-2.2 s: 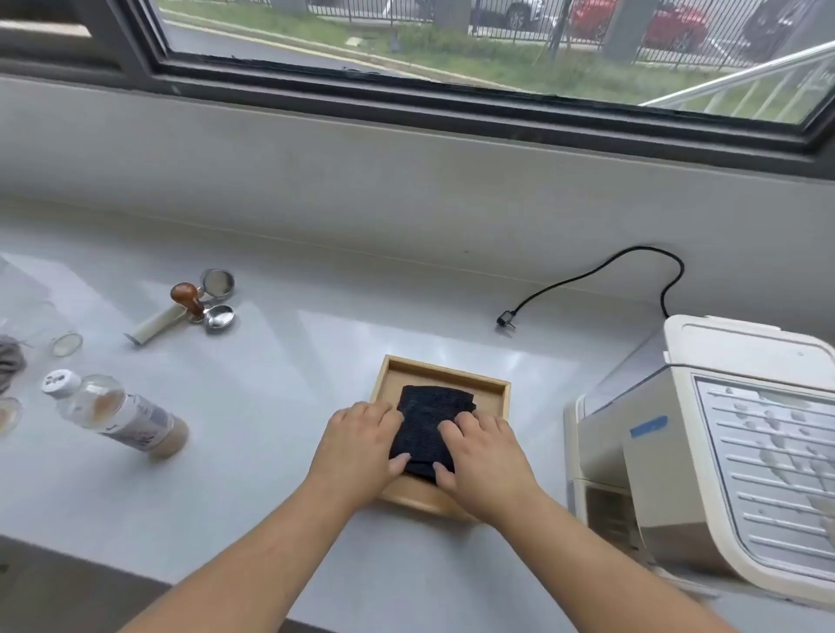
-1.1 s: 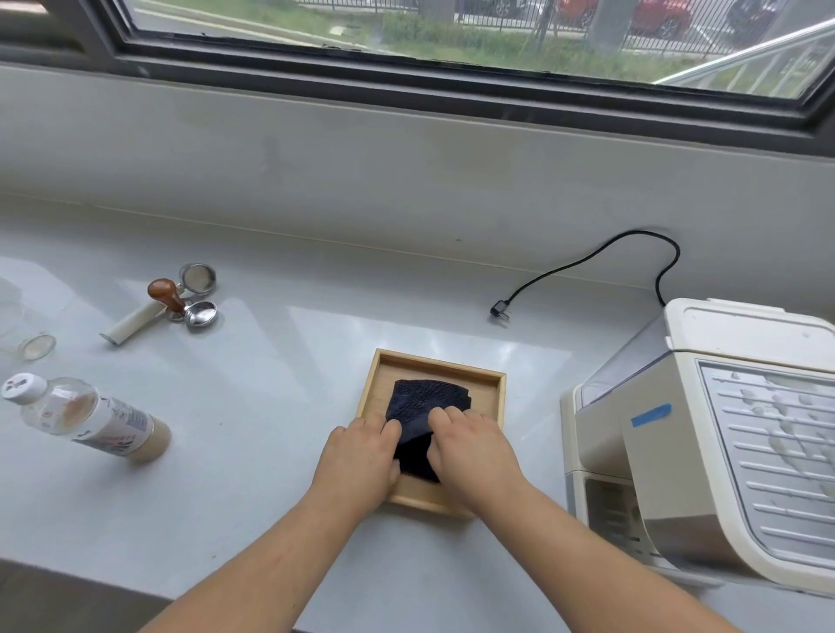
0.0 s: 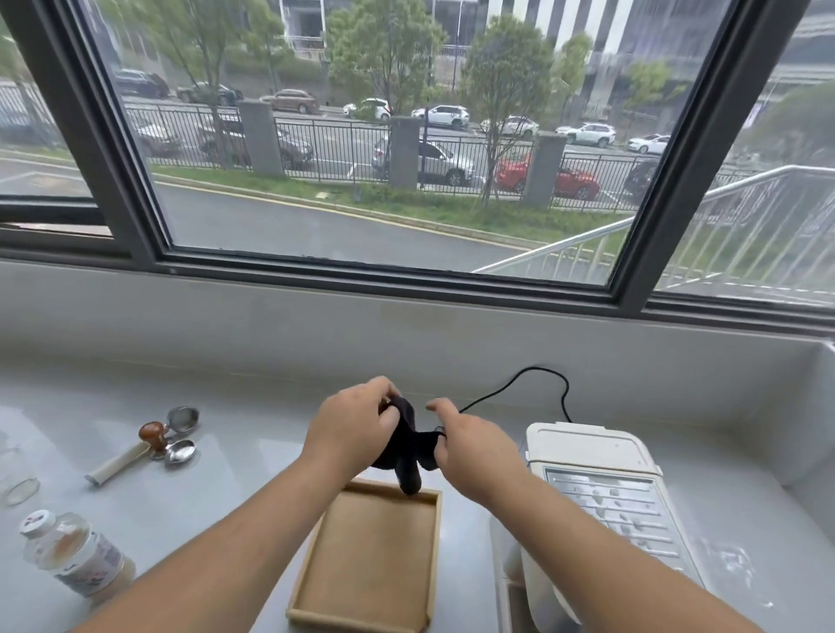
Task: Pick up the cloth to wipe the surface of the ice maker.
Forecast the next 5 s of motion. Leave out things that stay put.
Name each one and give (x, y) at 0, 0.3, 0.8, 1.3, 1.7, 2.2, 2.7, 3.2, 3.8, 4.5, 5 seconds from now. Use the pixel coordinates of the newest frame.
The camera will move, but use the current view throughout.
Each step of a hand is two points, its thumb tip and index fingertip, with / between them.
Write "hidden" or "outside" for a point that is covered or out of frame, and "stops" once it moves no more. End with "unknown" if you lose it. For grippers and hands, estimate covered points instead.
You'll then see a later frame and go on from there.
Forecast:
dark navy cloth: (408, 445) (446, 423) (551, 392) (608, 430) (581, 441) (577, 435) (597, 490) (627, 541) (615, 453) (569, 432) (591, 551)
left hand: (385, 409)/(394, 405) (447, 363)/(455, 360) (558, 387)/(547, 356) (600, 463)/(581, 427) (618, 463)/(569, 419) (610, 458)/(567, 416) (614, 469)/(588, 438) (604, 459)/(576, 435) (565, 463)/(568, 445) (595, 453)/(569, 426) (612, 441)/(612, 473)
right hand: (447, 438)/(431, 403) (464, 391)/(464, 384) (583, 370)/(579, 359) (640, 420)/(627, 406) (598, 435)/(584, 420) (581, 470)/(569, 464) (604, 533)/(589, 519) (656, 575)/(635, 558) (632, 469)/(629, 465) (571, 462)/(562, 449) (612, 579)/(602, 563)

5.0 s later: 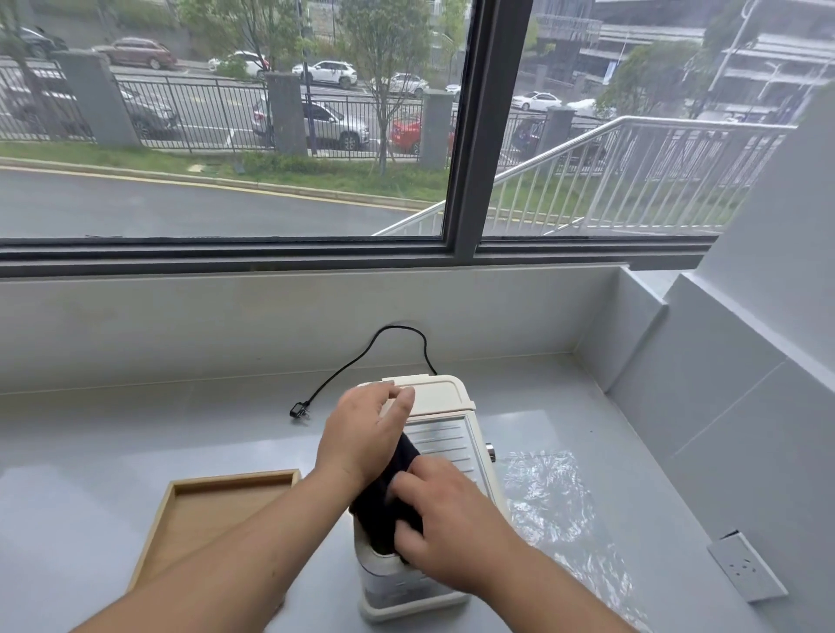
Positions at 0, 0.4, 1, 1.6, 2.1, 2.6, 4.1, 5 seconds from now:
dark navy cloth: (384, 499) (449, 497) (461, 407) (390, 383) (378, 381) (368, 395) (347, 463) (349, 481)
left hand: (405, 387)/(405, 419) (426, 429)/(411, 406) (432, 437)/(410, 408) (422, 434)/(396, 397) (395, 423)/(390, 405) (348, 407)/(358, 383) (326, 488)/(338, 475) (343, 498)/(347, 491)
right hand: (398, 520)/(396, 506) (473, 538)/(465, 522) (478, 419)/(468, 404) (402, 388)/(395, 381) (386, 409)/(384, 379) (404, 436)/(398, 408) stops

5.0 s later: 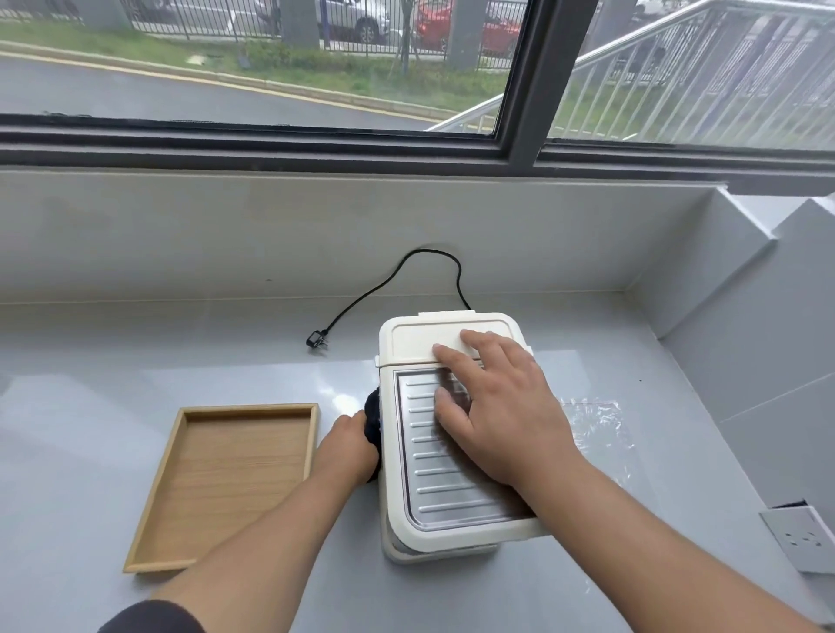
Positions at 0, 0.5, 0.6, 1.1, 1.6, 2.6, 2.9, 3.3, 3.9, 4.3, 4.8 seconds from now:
dark navy cloth: (373, 420) (374, 479) (373, 489) (483, 573) (535, 570) (553, 533) (558, 523) (536, 488) (534, 454) (539, 390) (586, 374)
left hand: (368, 438)/(371, 430) (375, 514)/(379, 509) (369, 524)/(375, 519) (462, 578)/(453, 557) (511, 555)/(512, 551) (682, 600)/(659, 535) (637, 481)/(628, 451) (561, 423)/(523, 382) stops
right hand: (442, 389)/(441, 349) (445, 391)/(443, 352) (447, 390)/(444, 352) (473, 391)/(471, 350) (582, 516)/(570, 485) unknown

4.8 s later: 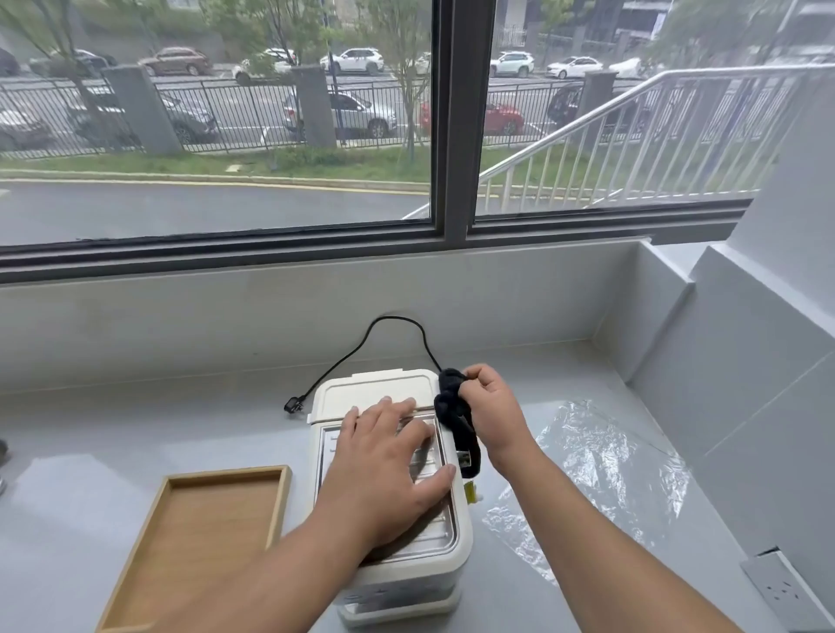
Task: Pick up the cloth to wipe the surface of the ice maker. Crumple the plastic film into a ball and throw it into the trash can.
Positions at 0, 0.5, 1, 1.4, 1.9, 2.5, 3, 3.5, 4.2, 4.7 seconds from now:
dark navy cloth: (457, 418) (405, 410) (384, 434) (367, 459) (360, 467) (390, 469) stops
left hand: (451, 466)/(433, 433) (413, 446)/(391, 446) (372, 457)/(366, 433) (340, 486)/(336, 460) (341, 477)/(330, 449) (439, 477)/(435, 385) (539, 498)/(534, 406) (615, 523)/(605, 443) (621, 520)/(612, 462) (582, 510)/(580, 465)
right hand: (460, 393)/(456, 388) (404, 405)/(397, 394) (379, 433)/(371, 422) (355, 459)/(351, 447) (351, 462)/(353, 420) (453, 468)/(490, 396) (567, 501)/(606, 433) (647, 531)/(677, 477) (645, 538)/(666, 495) (626, 537)/(642, 498)

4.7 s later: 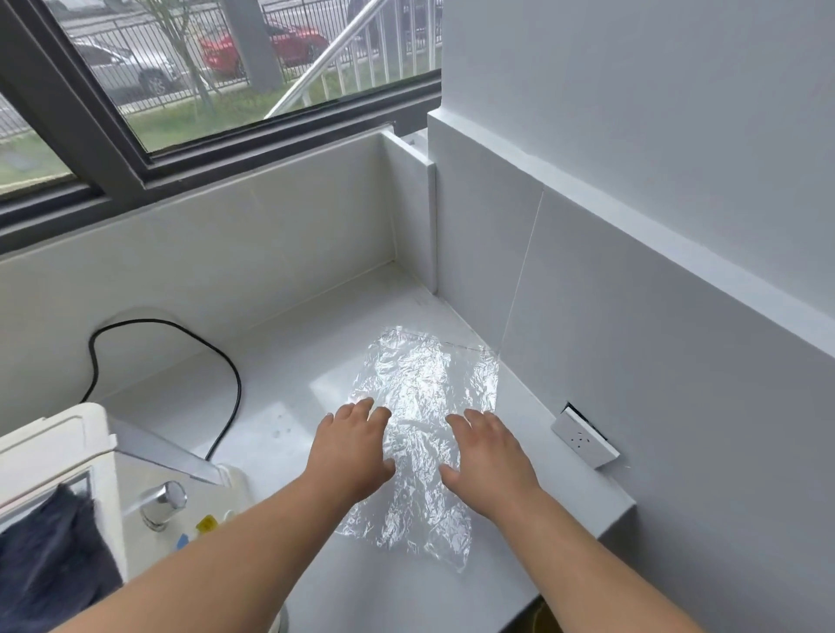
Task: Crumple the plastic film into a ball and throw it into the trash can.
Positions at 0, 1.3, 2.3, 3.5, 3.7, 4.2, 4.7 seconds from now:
clear plastic film: (417, 441) (428, 472) (397, 419) (538, 610) (621, 615) outside outside
left hand: (393, 456)/(385, 407) (364, 472)/(373, 469) (341, 446)/(325, 409) outside outside outside outside
right hand: (439, 462)/(450, 412) (449, 480)/(454, 454) (408, 384)/(438, 418) outside outside outside outside

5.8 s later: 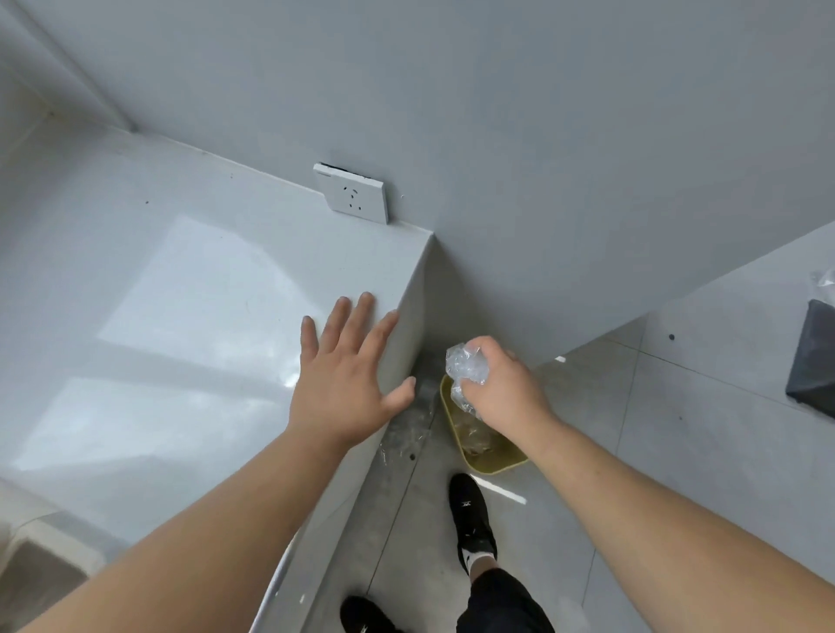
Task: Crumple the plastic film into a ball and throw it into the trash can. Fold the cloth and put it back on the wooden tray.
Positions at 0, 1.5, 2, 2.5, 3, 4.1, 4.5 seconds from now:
clear plastic film: (466, 372) (476, 425) (476, 425) (476, 425) hidden hidden hidden
left hand: (410, 380)/(388, 316) (410, 371)/(384, 316) (411, 372)/(385, 316) (355, 347)/(322, 286) (52, 277)/outside unknown
right hand: (466, 381)/(469, 349) (464, 408)/(489, 380) (466, 396)/(486, 372) (430, 341)/(447, 289) (170, 238)/(183, 139) unknown

